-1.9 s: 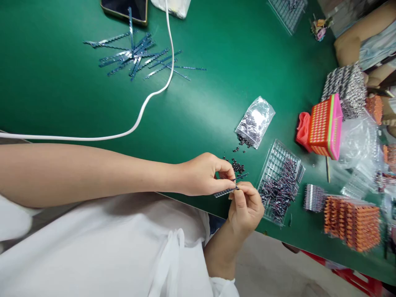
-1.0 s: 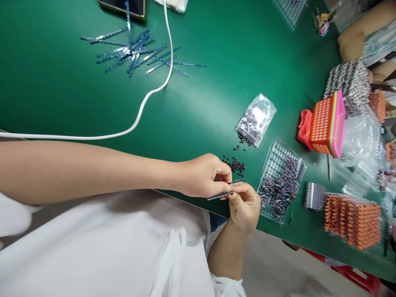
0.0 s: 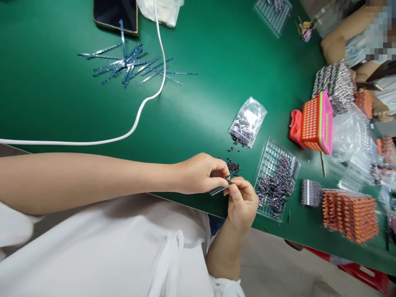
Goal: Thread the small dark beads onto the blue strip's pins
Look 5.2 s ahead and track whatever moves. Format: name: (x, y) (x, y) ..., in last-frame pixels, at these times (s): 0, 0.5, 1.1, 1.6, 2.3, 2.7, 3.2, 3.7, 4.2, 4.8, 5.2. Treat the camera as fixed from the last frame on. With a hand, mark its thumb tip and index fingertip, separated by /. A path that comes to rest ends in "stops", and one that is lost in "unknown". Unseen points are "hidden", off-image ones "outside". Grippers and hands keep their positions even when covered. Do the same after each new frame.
blue strip with rows of pins: (219, 188) (222, 189) (223, 175) (221, 174) (222, 176) (230, 188) (228, 188) (224, 190) (227, 189) (232, 190) (231, 190)
left hand: (227, 183)/(226, 183) (227, 186)/(225, 190) (230, 171)/(225, 173) (229, 169)/(224, 171) (229, 173)/(224, 174) (232, 190)/(229, 189) (231, 190)/(228, 189) (234, 186)/(227, 184) (233, 188)/(229, 187) (229, 191)/(228, 192) (228, 191)/(228, 192)
right hand: (231, 184)/(232, 184) (232, 189)/(231, 188) (285, 193)/(286, 190) (241, 185)/(239, 179) (238, 178)/(237, 179) (238, 184)/(237, 186) (236, 184)/(239, 185) stops

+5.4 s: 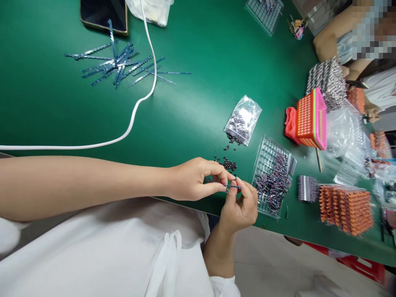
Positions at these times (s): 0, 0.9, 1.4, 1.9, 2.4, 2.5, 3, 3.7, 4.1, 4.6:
blue strip with rows of pins: (228, 189) (222, 182) (223, 183) (222, 184) (222, 184) (221, 185) (222, 185) (218, 187) stops
left hand: (224, 189)/(224, 190) (228, 178)/(223, 180) (227, 180)/(222, 181) (226, 180)/(222, 181) (226, 180)/(222, 182) stops
right hand: (233, 183)/(237, 181) (234, 187)/(234, 185) (235, 188)/(234, 188) (233, 185)/(231, 185) (231, 185)/(230, 185) stops

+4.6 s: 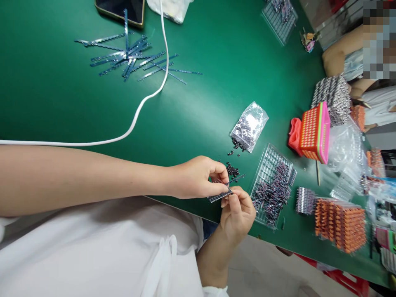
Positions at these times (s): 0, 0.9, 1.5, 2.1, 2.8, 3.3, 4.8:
left hand: (228, 190)/(223, 192) (228, 192)/(222, 191) (230, 190)/(223, 192) (227, 193)/(219, 195) (223, 193)/(217, 197) (224, 192)/(217, 197) (224, 202)/(217, 204)
right hand: (232, 194)/(230, 194) (233, 193)/(230, 194) (231, 193)/(230, 195) (228, 196)/(226, 194) (225, 196)/(224, 196) (224, 195)/(223, 195) (227, 207)/(225, 202)

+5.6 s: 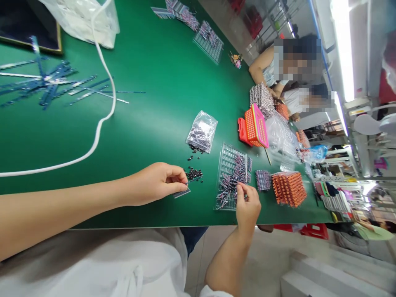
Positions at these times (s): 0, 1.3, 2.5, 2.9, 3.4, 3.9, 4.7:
blue strip with rows of pins: (182, 192) (182, 190) (182, 181) (185, 185) (184, 193) stops
left hand: (191, 188)/(183, 192) (191, 187)/(184, 188) (190, 178)/(183, 178) (191, 180)/(184, 182) (192, 187)/(187, 186) (191, 193)/(189, 193) (189, 193)/(185, 194)
right hand: (240, 187)/(239, 185) (200, 208)/(196, 196) (204, 185)/(200, 183) (201, 187)/(200, 189) (194, 189)/(195, 187) (196, 193)/(197, 189) (194, 189)/(193, 191)

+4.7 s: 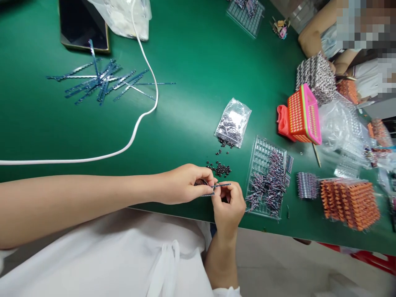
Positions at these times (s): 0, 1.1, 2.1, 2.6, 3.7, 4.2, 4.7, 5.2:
blue strip with rows of pins: (212, 190) (207, 175) (207, 178) (212, 188) (211, 192) (216, 190) (220, 194) (216, 188)
left hand: (216, 191)/(212, 191) (216, 172)/(209, 174) (215, 174)/(210, 176) (218, 186)/(215, 184) (220, 187)/(212, 185) (218, 192)/(217, 192) (217, 195)/(215, 195) (220, 187)/(216, 187)
right hand: (221, 186)/(220, 188) (227, 191)/(224, 185) (222, 182)/(220, 178) (228, 186)/(225, 189) (225, 190)/(225, 187) (225, 190)/(226, 186) (225, 190)/(227, 189) (226, 192)/(227, 190)

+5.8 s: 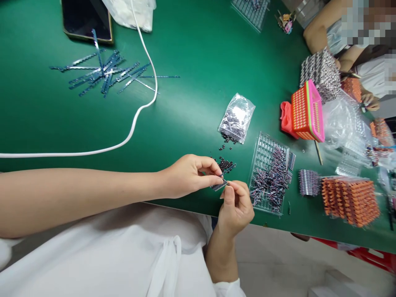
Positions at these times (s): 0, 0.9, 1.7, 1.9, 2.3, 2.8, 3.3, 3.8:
blue strip with rows of pins: (218, 184) (220, 186) (213, 193) stops
left hand: (223, 181)/(220, 182) (221, 184)/(220, 184) (221, 188)/(215, 189) (220, 186)/(215, 190) (218, 185)/(214, 188) stops

